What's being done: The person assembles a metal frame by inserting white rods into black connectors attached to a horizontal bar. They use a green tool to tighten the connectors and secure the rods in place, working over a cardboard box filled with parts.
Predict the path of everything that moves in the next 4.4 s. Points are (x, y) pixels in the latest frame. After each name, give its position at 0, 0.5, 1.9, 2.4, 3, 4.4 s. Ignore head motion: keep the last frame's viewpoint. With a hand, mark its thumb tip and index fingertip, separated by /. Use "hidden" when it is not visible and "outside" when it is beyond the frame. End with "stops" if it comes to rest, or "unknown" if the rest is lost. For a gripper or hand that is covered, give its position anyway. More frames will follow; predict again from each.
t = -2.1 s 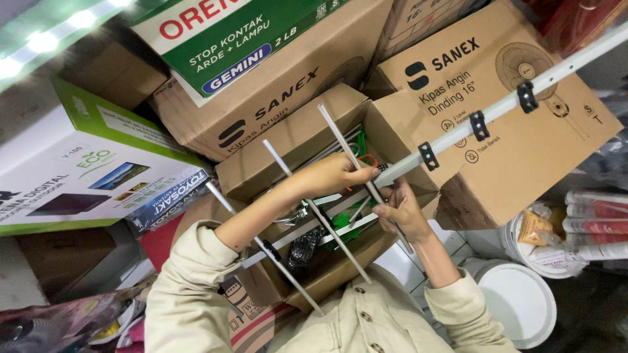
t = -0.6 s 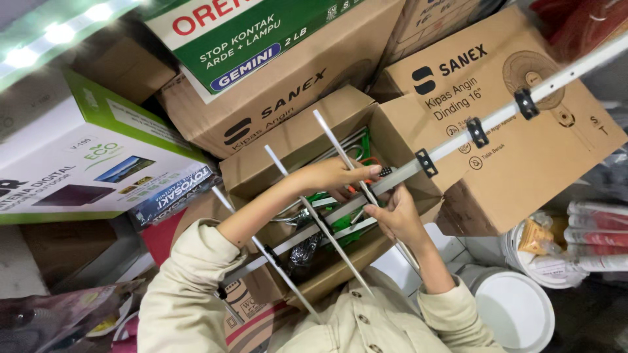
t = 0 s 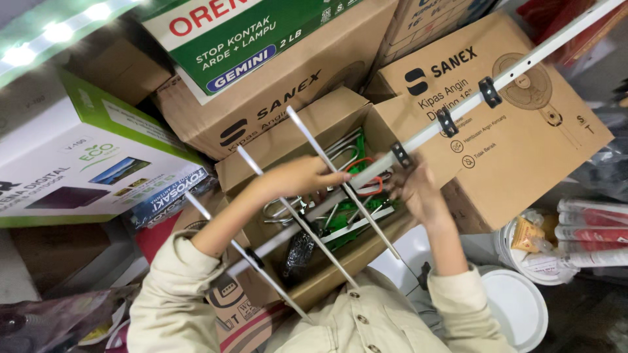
metal antenna frame with black connectors: (394, 159) (382, 178) (333, 184) (339, 189) (344, 187) (368, 177)
silver-white metal rod: (348, 188) (326, 199) (287, 223) (292, 225) (297, 220) (317, 209)
silver-white metal rod: hidden hidden hidden hidden (464, 246) (364, 172)
left hand: (348, 179)/(338, 182) (330, 188)/(291, 188) (341, 190)/(339, 185) (333, 207)/(328, 187) (339, 204)/(326, 197) (359, 196)/(348, 183)
right hand: (415, 164)/(398, 148) (422, 161)/(411, 158) (350, 145)/(345, 138) (359, 163)/(351, 149) (543, 276)/(537, 272) (396, 219)/(390, 211)

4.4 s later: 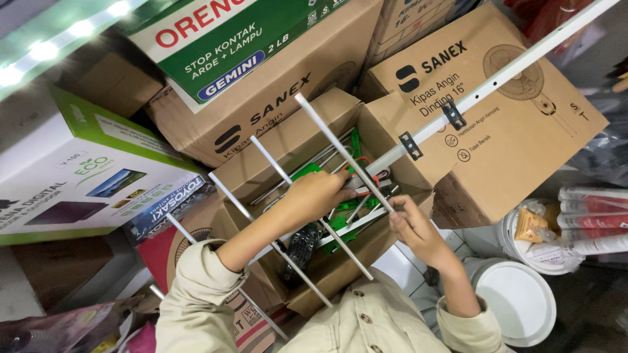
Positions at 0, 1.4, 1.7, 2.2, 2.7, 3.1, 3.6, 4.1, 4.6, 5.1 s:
metal antenna frame with black connectors: (363, 176) (368, 176) (367, 175) (368, 176) (372, 182) (375, 185) (373, 189) (375, 193) stops
silver-white metal rod: (314, 211) (316, 210) (315, 211) (316, 211) (317, 214) (317, 217) (319, 223) (322, 226) (325, 231) (326, 229)
silver-white metal rod: (359, 172) (366, 174) (362, 171) (363, 173) (367, 179) (372, 182) (368, 185) stops
left hand: (355, 196)/(343, 183) (356, 196)/(343, 185) (356, 196)/(341, 186) (362, 195)/(349, 182) (371, 165)/(364, 181) (376, 171)/(380, 167) (372, 175)/(371, 171) (371, 170)/(373, 172) (371, 168)/(373, 174) (371, 168)/(376, 153)
right hand: (393, 216)/(386, 209) (380, 195)/(377, 192) (374, 192)/(375, 176) (378, 197)/(375, 174) (374, 199)/(379, 172) (373, 208)/(385, 168) (376, 208)/(379, 176) (378, 203)/(383, 184) (376, 201)/(381, 188) (374, 197)/(386, 191)

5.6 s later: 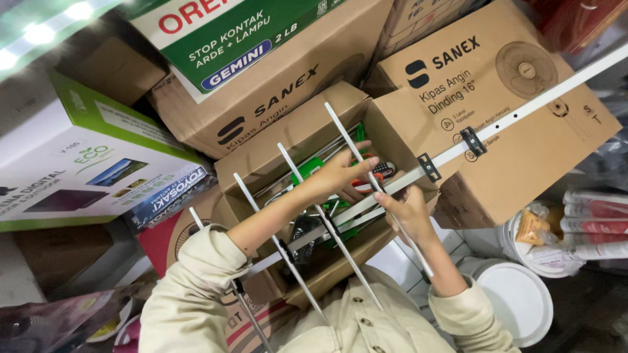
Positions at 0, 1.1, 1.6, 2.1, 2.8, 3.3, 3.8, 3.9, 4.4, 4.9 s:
metal antenna frame with black connectors: (379, 193) (341, 205) (331, 209) (331, 210) (329, 209) (320, 211) (317, 211) (317, 211) (318, 210) (319, 204)
silver-white metal rod: (331, 227) (289, 237) (279, 242) (284, 243) (281, 248) (272, 261) (271, 255) (271, 255) (269, 256) (272, 244)
silver-white metal rod: (379, 190) (335, 201) (324, 203) (329, 205) (328, 212) (313, 220) (315, 217) (315, 217) (313, 215) (313, 204)
silver-white metal rod: hidden hidden hidden hidden hidden hidden hidden hidden (461, 201) (425, 181)
left hand: (372, 162)/(367, 145) (327, 156)/(334, 144) (311, 155)/(323, 151) (312, 170)/(319, 165) (359, 197)/(355, 166) (350, 207)/(337, 197) (353, 206)/(336, 194) (354, 206)/(339, 195) (351, 204)/(337, 191) (357, 199)/(339, 189)
right hand: (379, 196)/(386, 190) (409, 168)/(394, 172) (390, 169)/(376, 174) (393, 170)/(379, 174) (387, 166)/(376, 173) (382, 165)/(368, 148) (357, 143)/(349, 135) (357, 145)/(349, 136) (503, 223)/(505, 213) (454, 251)/(444, 242)

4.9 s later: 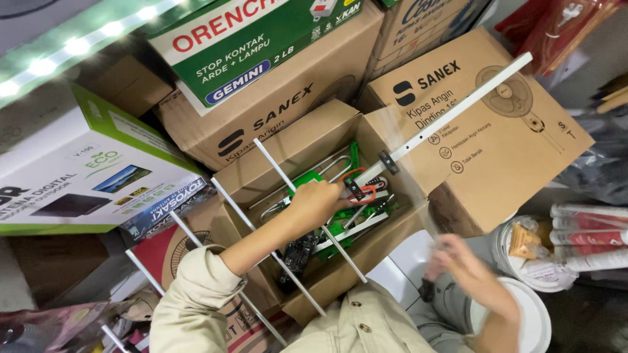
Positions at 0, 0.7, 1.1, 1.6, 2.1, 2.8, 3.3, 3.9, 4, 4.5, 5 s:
metal antenna frame with black connectors: (316, 212) (320, 212) (320, 212) (322, 213) (325, 219) (324, 228) stops
silver-white metal rod: (271, 249) (271, 249) (272, 249) (271, 252) (273, 253) (273, 256) (273, 257) (275, 256) (274, 257) (274, 259) (278, 261)
silver-white metal rod: (311, 212) (315, 215) (315, 215) (314, 217) (319, 221) (318, 226) (319, 228) (320, 226) (319, 226) (323, 232) (322, 231)
silver-white metal rod: (416, 191) (356, 184) (356, 187) (357, 191) (360, 198) (362, 204) (362, 209) (366, 206) stops
left hand: (352, 207)/(335, 198) (354, 213)/(341, 201) (352, 211)/(340, 204) (361, 211)/(345, 195) (367, 194)/(368, 193) (367, 199)/(363, 198) (363, 206)/(360, 202) (364, 196)/(360, 199) (366, 195)/(360, 198) (370, 204)/(358, 207) (368, 195)/(363, 202)
right hand: (445, 257)/(436, 249) (374, 228)/(371, 202) (368, 212)/(364, 196) (368, 211)/(363, 192) (369, 215)/(373, 199) (371, 221)/(373, 199) (377, 229)/(371, 204) (369, 218)/(369, 194) (369, 219)/(369, 194) (372, 228)/(376, 195) (370, 215)/(366, 211)

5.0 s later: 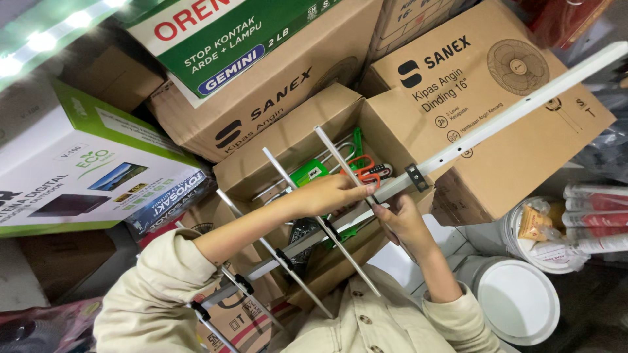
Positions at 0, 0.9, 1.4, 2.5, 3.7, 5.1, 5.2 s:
metal antenna frame with black connectors: (328, 226) (325, 234) (328, 231) (318, 206) (305, 222) (288, 228) (288, 228)
silver-white metal rod: (281, 259) (277, 259) (279, 259) (266, 234) (245, 255) (242, 266) (242, 266)
silver-white metal rod: (325, 226) (326, 233) (325, 229) (316, 208) (291, 225) (283, 229) (282, 229)
silver-white metal rod: (371, 199) (369, 208) (369, 201) (361, 191) (336, 199) (323, 199) (323, 199)
silver-white metal rod: hidden hidden hidden hidden hidden (435, 181) (450, 179)
left hand: (373, 189)/(367, 194) (370, 186)/(367, 191) (369, 194)/(366, 194) (368, 192)/(357, 174) (367, 195)/(351, 190) (350, 188)/(332, 185) (350, 188)/(331, 184)
right hand: (375, 207)/(371, 202) (373, 209)/(374, 207) (376, 207)/(374, 201) (395, 177)/(391, 172) (345, 148)/(340, 143) (480, 194)/(482, 182) (518, 210)/(522, 200)

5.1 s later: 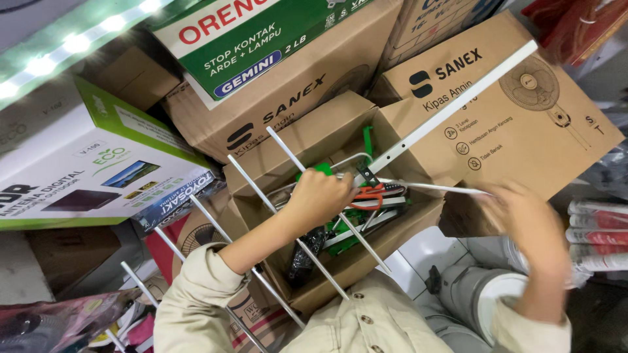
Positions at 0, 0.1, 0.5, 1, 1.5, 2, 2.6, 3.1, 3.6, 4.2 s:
metal antenna frame with black connectors: (294, 227) (294, 228) (296, 232) (300, 231) (302, 231) (303, 229) (299, 236) (299, 239) (299, 235) (304, 244)
silver-white metal rod: (248, 263) (248, 263) (247, 263) (251, 263) (251, 260) (252, 262) (253, 265) (253, 267) (254, 265) (258, 274)
silver-white metal rod: (289, 228) (288, 229) (290, 229) (293, 227) (296, 228) (296, 230) (295, 233) (296, 236) (295, 234) (299, 245)
silver-white metal rod: (330, 201) (329, 201) (330, 202) (332, 201) (337, 204) (338, 206) (337, 208) (336, 213) (337, 210) (337, 219)
silver-white metal rod: (440, 188) (454, 188) (478, 187) (370, 180) (377, 187) (377, 184) (377, 187) stops
left hand: (357, 191)/(339, 187) (356, 191)/(338, 187) (344, 192)/(339, 189) (347, 195)/(343, 192) (349, 203)/(349, 197) (352, 203)/(352, 198) (379, 184)/(350, 190) (381, 183)/(374, 185) (383, 183)/(366, 187) (378, 174)/(369, 188)
right hand: (483, 202)/(485, 191) (521, 219)/(524, 210) (516, 264)/(511, 244) (399, 227)/(397, 224) (392, 233)/(386, 204) (384, 199)/(378, 197) (384, 194)/(379, 187) (382, 207)/(382, 181) (380, 205)/(380, 176) (378, 202)/(380, 186)

